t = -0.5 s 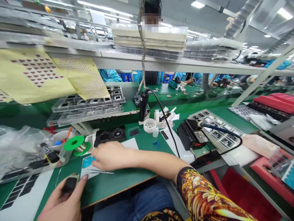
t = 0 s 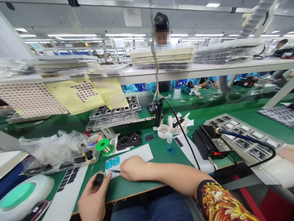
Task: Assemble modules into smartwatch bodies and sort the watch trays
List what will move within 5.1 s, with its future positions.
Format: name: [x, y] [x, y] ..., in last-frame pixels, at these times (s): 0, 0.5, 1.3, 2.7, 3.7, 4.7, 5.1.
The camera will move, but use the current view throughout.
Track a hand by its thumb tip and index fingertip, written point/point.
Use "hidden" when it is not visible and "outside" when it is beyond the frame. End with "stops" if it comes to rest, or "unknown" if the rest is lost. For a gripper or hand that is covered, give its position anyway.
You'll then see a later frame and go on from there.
black smartwatch body: [98, 180] [97, 180] hidden [103, 179] stops
metal tweezers: [116, 171] [119, 157] [118, 174] [123, 169] [122, 176] [147, 152] [147, 152]
right hand: [119, 175]/[124, 171] [119, 159]/[116, 157] [111, 181]/[121, 179] [114, 173]/[112, 177] [113, 177]/[109, 181] [124, 163]/[129, 159] [116, 175]/[121, 175]

